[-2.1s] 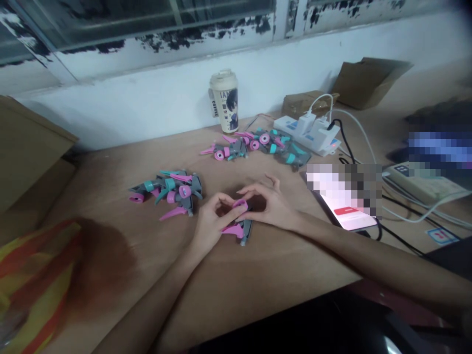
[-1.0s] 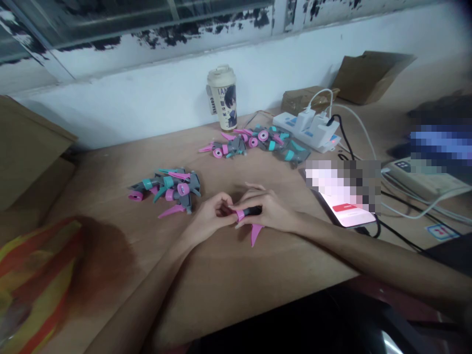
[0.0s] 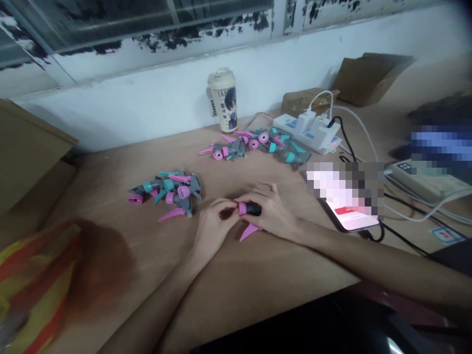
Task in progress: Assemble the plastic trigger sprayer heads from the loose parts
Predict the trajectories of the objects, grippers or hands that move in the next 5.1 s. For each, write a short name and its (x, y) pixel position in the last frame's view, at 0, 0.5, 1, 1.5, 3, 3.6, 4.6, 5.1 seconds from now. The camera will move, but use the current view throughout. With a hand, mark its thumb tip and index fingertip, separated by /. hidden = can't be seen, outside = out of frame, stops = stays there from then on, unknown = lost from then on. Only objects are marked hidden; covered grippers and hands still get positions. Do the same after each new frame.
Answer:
pink and gray trigger sprayer head: (251, 212) (252, 207) (251, 206) (252, 209) (250, 211) (197, 192) (206, 202) (192, 191)
pink and gray trigger sprayer head: (136, 195) (136, 195) (136, 195) (136, 195) (136, 195) (136, 195) (136, 194) (125, 199)
small white ring gasket: hidden (222, 195) (238, 203) hidden hidden hidden hidden hidden
left hand: (240, 210)/(240, 212) (219, 194)/(222, 198) (235, 204)/(234, 207) (238, 209)/(238, 208) (243, 213)/(239, 209) (193, 185)/(192, 178) (151, 184)/(145, 176) (134, 195)/(128, 192)
right hand: (240, 213)/(237, 206) (238, 213)/(238, 200) (239, 213)/(236, 198) (239, 217)/(237, 203) (237, 216)/(239, 203) (241, 200)/(240, 193) (215, 222)/(206, 210) (179, 201)/(189, 170)

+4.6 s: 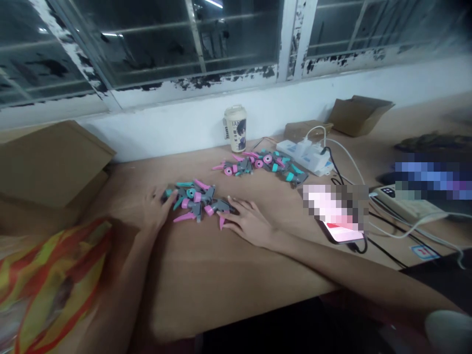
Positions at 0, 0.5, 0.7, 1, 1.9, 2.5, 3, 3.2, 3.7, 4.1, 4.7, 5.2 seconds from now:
pink and gray trigger sprayer head: (220, 208) (208, 198) (201, 199) (202, 200) (210, 201) stops
pink and gray trigger sprayer head: (227, 170) (227, 170) (227, 170) (227, 170) (220, 167) (253, 214) (252, 221) (253, 224) (252, 224) (250, 227) (251, 225) (249, 228)
pink and gray trigger sprayer head: (164, 198) (154, 201) (152, 204) (152, 205) (153, 209) stops
left hand: (175, 191)/(169, 184) (160, 199)/(155, 196) (149, 203)/(143, 206) (154, 198)/(149, 199) (203, 166)/(203, 169) (237, 216)/(238, 209) (250, 226)/(247, 216) (251, 227)/(248, 218) (248, 227)/(248, 218) (247, 228)/(247, 221) (245, 226)/(239, 218) (242, 226)/(244, 229)
right hand: (226, 225)/(219, 215) (197, 206)/(205, 181) (191, 205)/(200, 183) (191, 206)/(198, 183) (249, 209)/(252, 187) (249, 218)/(242, 207) (247, 227)/(244, 221) (247, 227)/(243, 224) (246, 229)/(242, 224) (243, 235)/(240, 228) (246, 228)/(241, 221) (245, 228)/(240, 221)

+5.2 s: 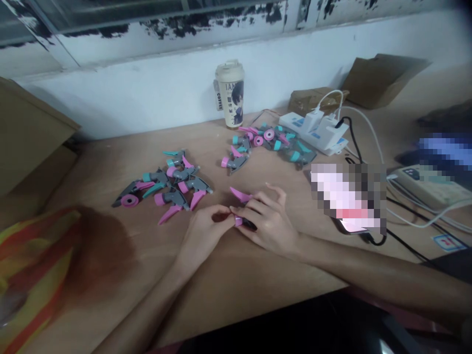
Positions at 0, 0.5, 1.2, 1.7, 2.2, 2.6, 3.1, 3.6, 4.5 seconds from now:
pink and gray trigger sprayer head: (243, 218) (244, 214) (247, 206) (247, 208) (247, 206) (247, 204) (237, 179) (165, 183) hidden
small white ring gasket: hidden hidden (240, 206) (240, 209) (240, 205) (241, 204) (233, 176) hidden hidden
left hand: (235, 217)/(238, 220) (230, 213)/(231, 217) (232, 211)/(232, 212) (235, 214)/(236, 211) (239, 217)/(241, 216) (238, 215)/(239, 206) (230, 215)/(231, 218) (232, 221)/(231, 222) (222, 205)/(223, 204)
right hand: (239, 220)/(232, 212) (241, 215)/(235, 206) (240, 213)/(238, 203) (240, 214)/(238, 206) (241, 209)/(238, 203) (242, 207)/(239, 199) (223, 185)/(230, 174) (152, 202)/(160, 185) (221, 172)/(224, 165)

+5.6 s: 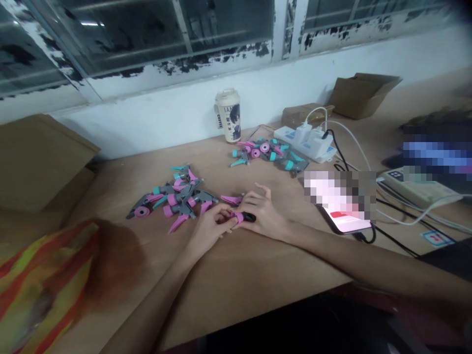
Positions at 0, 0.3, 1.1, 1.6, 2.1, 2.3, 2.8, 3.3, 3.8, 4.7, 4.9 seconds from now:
small white ring gasket: hidden hidden hidden hidden hidden hidden (228, 208) (235, 210) stops
left hand: (238, 220)/(235, 215) (237, 215)/(236, 212) (237, 217)/(234, 215) (236, 214)/(234, 213) (236, 216)/(231, 212) (234, 217)/(232, 217) (222, 210)/(224, 210) (231, 212)/(231, 216) (232, 215)/(233, 213) stops
right hand: (236, 220)/(236, 216) (235, 219)/(236, 212) (236, 219)/(234, 215) (232, 220)/(232, 213) (236, 218)/(233, 213) (240, 216)/(237, 214) (236, 214)/(237, 207) stops

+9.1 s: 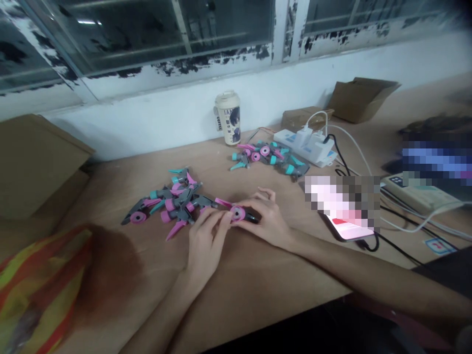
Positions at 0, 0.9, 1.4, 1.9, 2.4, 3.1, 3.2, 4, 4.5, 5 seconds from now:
pink and gray trigger sprayer head: (243, 214) (244, 213) (248, 214) (248, 215) (246, 214) (245, 221) (244, 222) (242, 221) (175, 203) (168, 199)
left hand: (228, 218)/(234, 218) (235, 227)/(244, 220) (240, 229)/(246, 221) (240, 230)/(245, 221) (237, 230)/(243, 221) (238, 229)/(239, 220) (239, 230)/(241, 222) (241, 228)/(235, 215) (187, 199)/(179, 186) (174, 199)/(167, 192)
right hand: (236, 218)/(235, 210) (238, 217)/(237, 211) (240, 218)/(239, 209) (240, 218)/(238, 210) (240, 221)/(238, 210) (238, 228)/(236, 216) (238, 228)/(235, 217) (237, 225)/(236, 218) (232, 232)/(237, 201) (233, 226)/(238, 205)

